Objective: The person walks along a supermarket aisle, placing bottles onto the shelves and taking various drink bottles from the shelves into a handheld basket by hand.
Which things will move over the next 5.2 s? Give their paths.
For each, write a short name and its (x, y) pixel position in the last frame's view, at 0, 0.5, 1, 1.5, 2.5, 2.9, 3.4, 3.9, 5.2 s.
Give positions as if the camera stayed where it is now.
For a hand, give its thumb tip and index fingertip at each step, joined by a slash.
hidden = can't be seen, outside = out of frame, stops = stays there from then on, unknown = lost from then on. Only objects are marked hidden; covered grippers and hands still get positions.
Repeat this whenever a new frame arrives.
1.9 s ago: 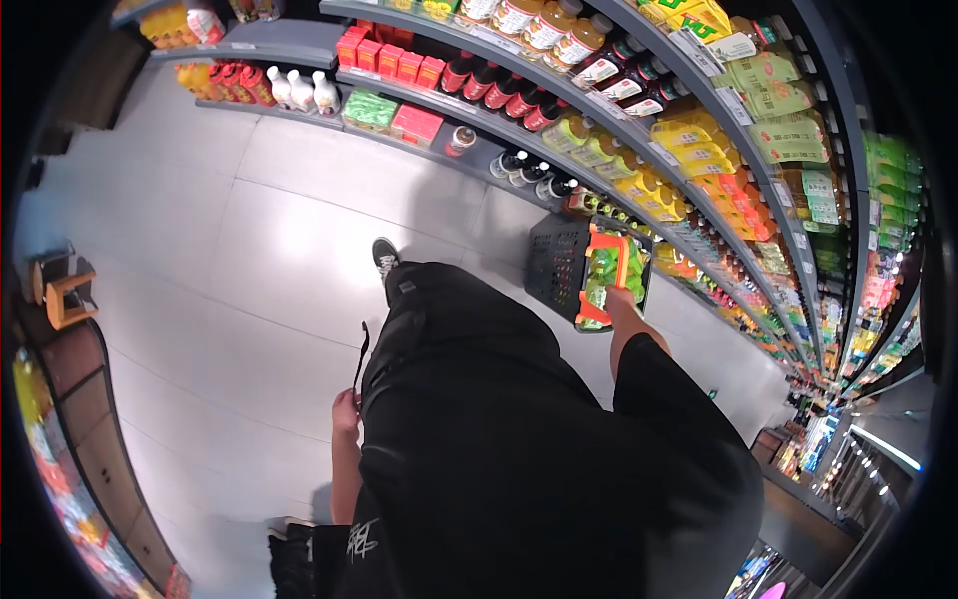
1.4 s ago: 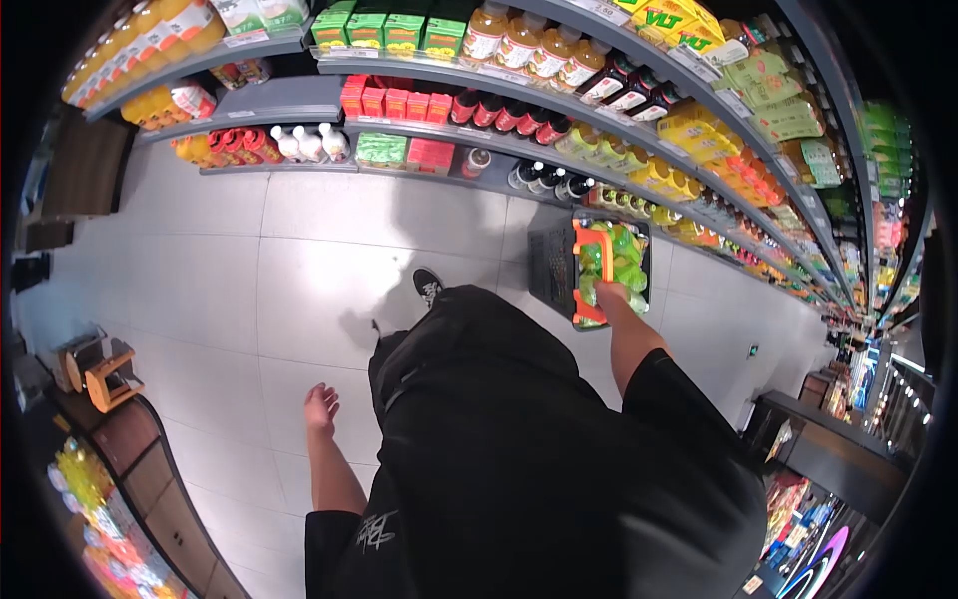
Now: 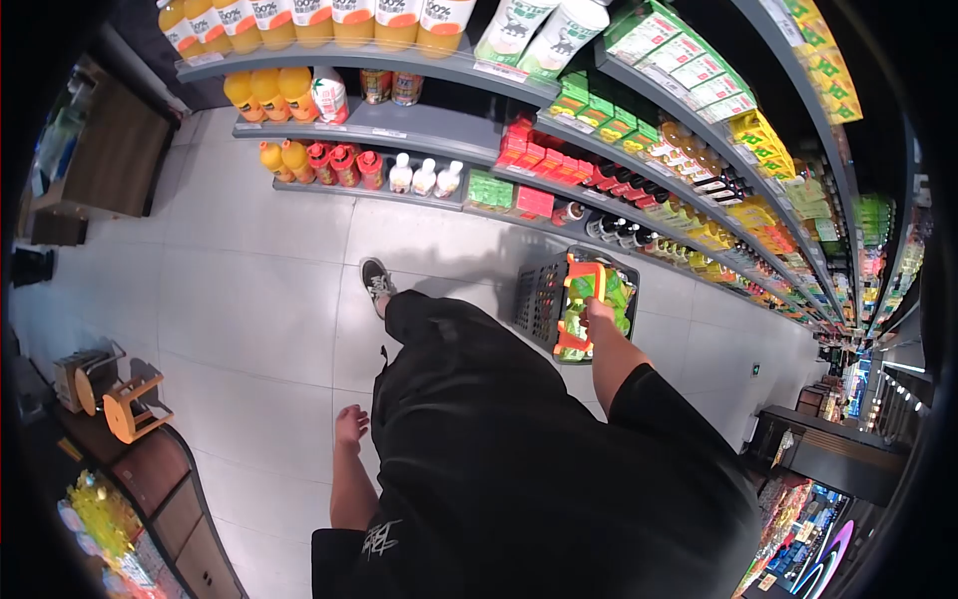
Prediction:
black shopping basket with orange handle: (579, 305) (563, 305) (539, 303) (490, 290) (439, 272) stops
orange juice bottle with white cap: (210, 27) (210, 27) (210, 27) (210, 27) (210, 27) (210, 27) (210, 27) (208, 32) (455, 334)
orange juice bottle with white cap: (183, 33) (183, 33) (183, 33) (183, 33) (183, 33) (183, 33) (183, 33) (182, 31) (279, 141)
left hand: (356, 406)/(359, 406) (298, 413)/(300, 408) (210, 232)/(217, 233) (210, 301)/(215, 302) (208, 307)/(216, 309) (210, 291)/(217, 292) (161, 77)/(166, 76) (165, 2)/(159, 1) (264, 118)/(266, 95)
right hand: (586, 299)/(584, 310) (562, 305)/(563, 312) (521, 290)/(528, 305) (454, 235)/(459, 268) (461, 156)/(445, 165) (335, 210)/(347, 223) (239, 47)/(252, 49) (163, 3)/outside (462, 318)/(478, 334)

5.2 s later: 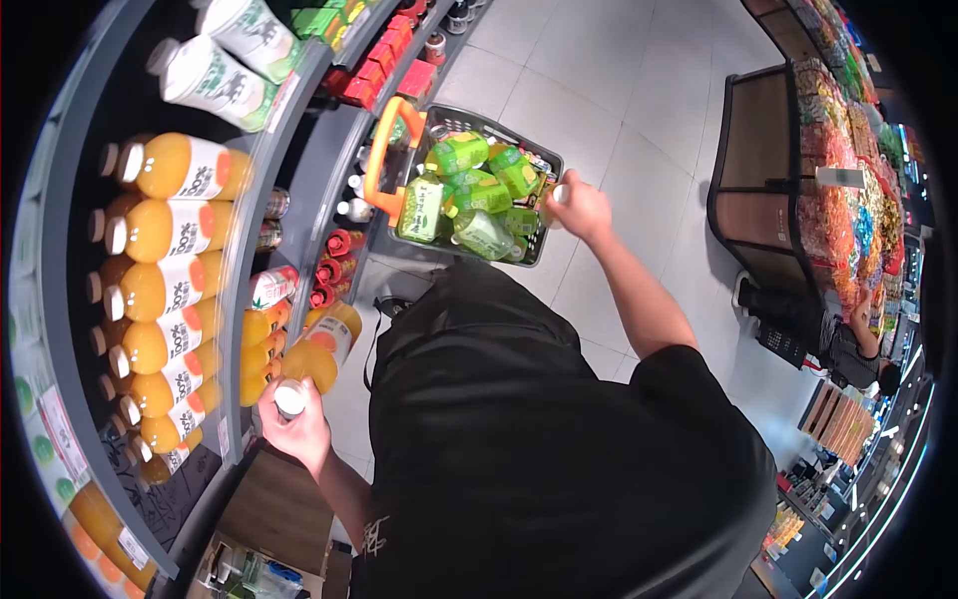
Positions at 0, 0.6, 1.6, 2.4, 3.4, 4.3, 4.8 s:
orange juice bottle with white cap: (551, 202) (546, 201) (540, 203) (535, 206) (486, 184) (476, 177) (481, 174)
orange juice bottle with white cap: (319, 353) (363, 316) (383, 305) (415, 273) (405, 244) (396, 262) (442, 167)
left hand: (305, 381)/(279, 379) (350, 337)/(324, 334) (376, 324)/(350, 320) (425, 272)/(399, 264) (402, 253)/(375, 245) (396, 269)/(367, 268) (439, 201)/(416, 176)
right hand: (549, 196)/(569, 185) (550, 202)/(567, 192) (535, 223)/(553, 197) (549, 201)/(559, 219) (497, 168)/(492, 186) (455, 192)/(453, 205) (451, 182)/(439, 140)

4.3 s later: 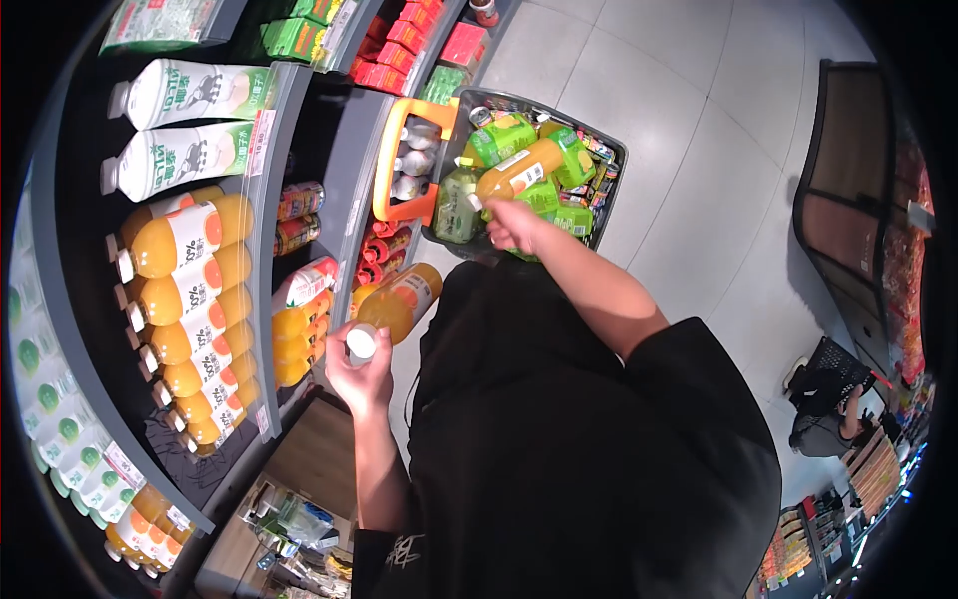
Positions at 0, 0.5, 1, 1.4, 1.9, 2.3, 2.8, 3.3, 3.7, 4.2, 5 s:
orange juice bottle with white cap: (397, 305) (450, 195) (491, 109) (472, 147) stops
orange juice bottle with white cap: (210, 415) (210, 415) (210, 415) (210, 415) (210, 415) (210, 415) (210, 415) (220, 424) (208, 438) (333, 430) (597, 209)
orange juice bottle with white cap: hidden hidden hidden hidden hidden hidden (207, 469) (213, 458) (213, 446) (266, 491) (340, 400)
left hand: (383, 329)/(357, 325) (429, 256)/(402, 226) (415, 395)/(417, 393) (428, 403)/(430, 399) (425, 391)/(432, 388) (385, 368)/(389, 364) (238, 453)/(236, 447) (197, 452)/(188, 452) (198, 457)/(197, 462) (250, 521)/(250, 515) (314, 433)/(301, 427)
right hand: (483, 201)/(487, 211) (458, 214)/(434, 171) (474, 123)/(491, 85) (500, 176)/(446, 150) (499, 198)/(494, 166) (537, 252)/(544, 257) (268, 410)/(269, 399) (202, 470)/(200, 455) (207, 472)/(208, 470) (311, 458)/(314, 456) (602, 218)/(621, 202)

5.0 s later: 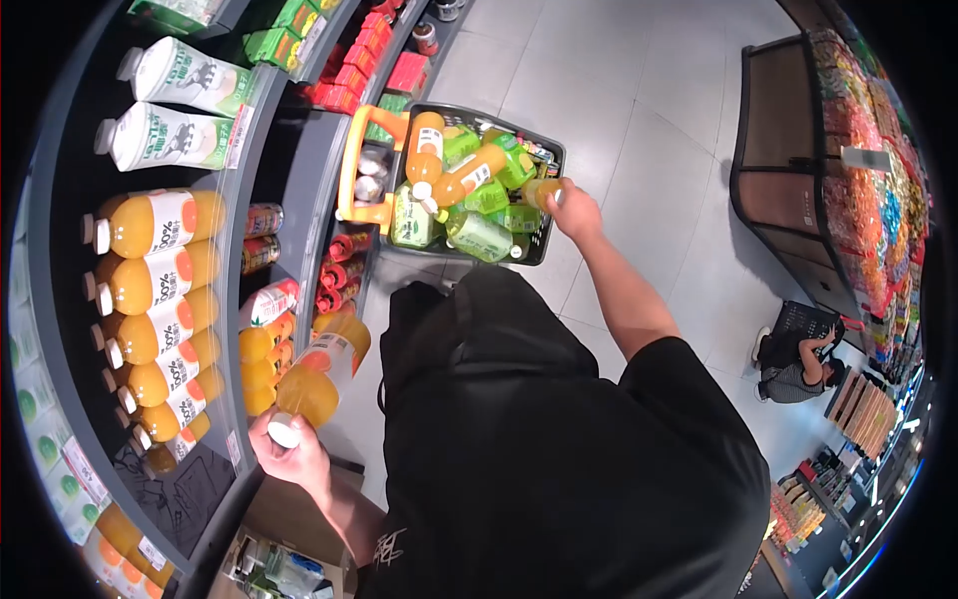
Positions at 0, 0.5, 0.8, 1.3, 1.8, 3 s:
orange juice bottle with white cap: (319, 374) (326, 350) (333, 343) (348, 339) (410, 263) (482, 151)
left hand: (292, 415)/(278, 413) (303, 391)/(285, 393) (307, 384)/(289, 388) (328, 379)/(303, 379) (415, 294)/(384, 285) (409, 404)/(416, 407)
right hand: (550, 197)/(564, 182) (542, 203)/(554, 182) (510, 213)/(516, 199) (520, 217)/(515, 196) (456, 275)/(428, 218) (499, 163)/(472, 141)

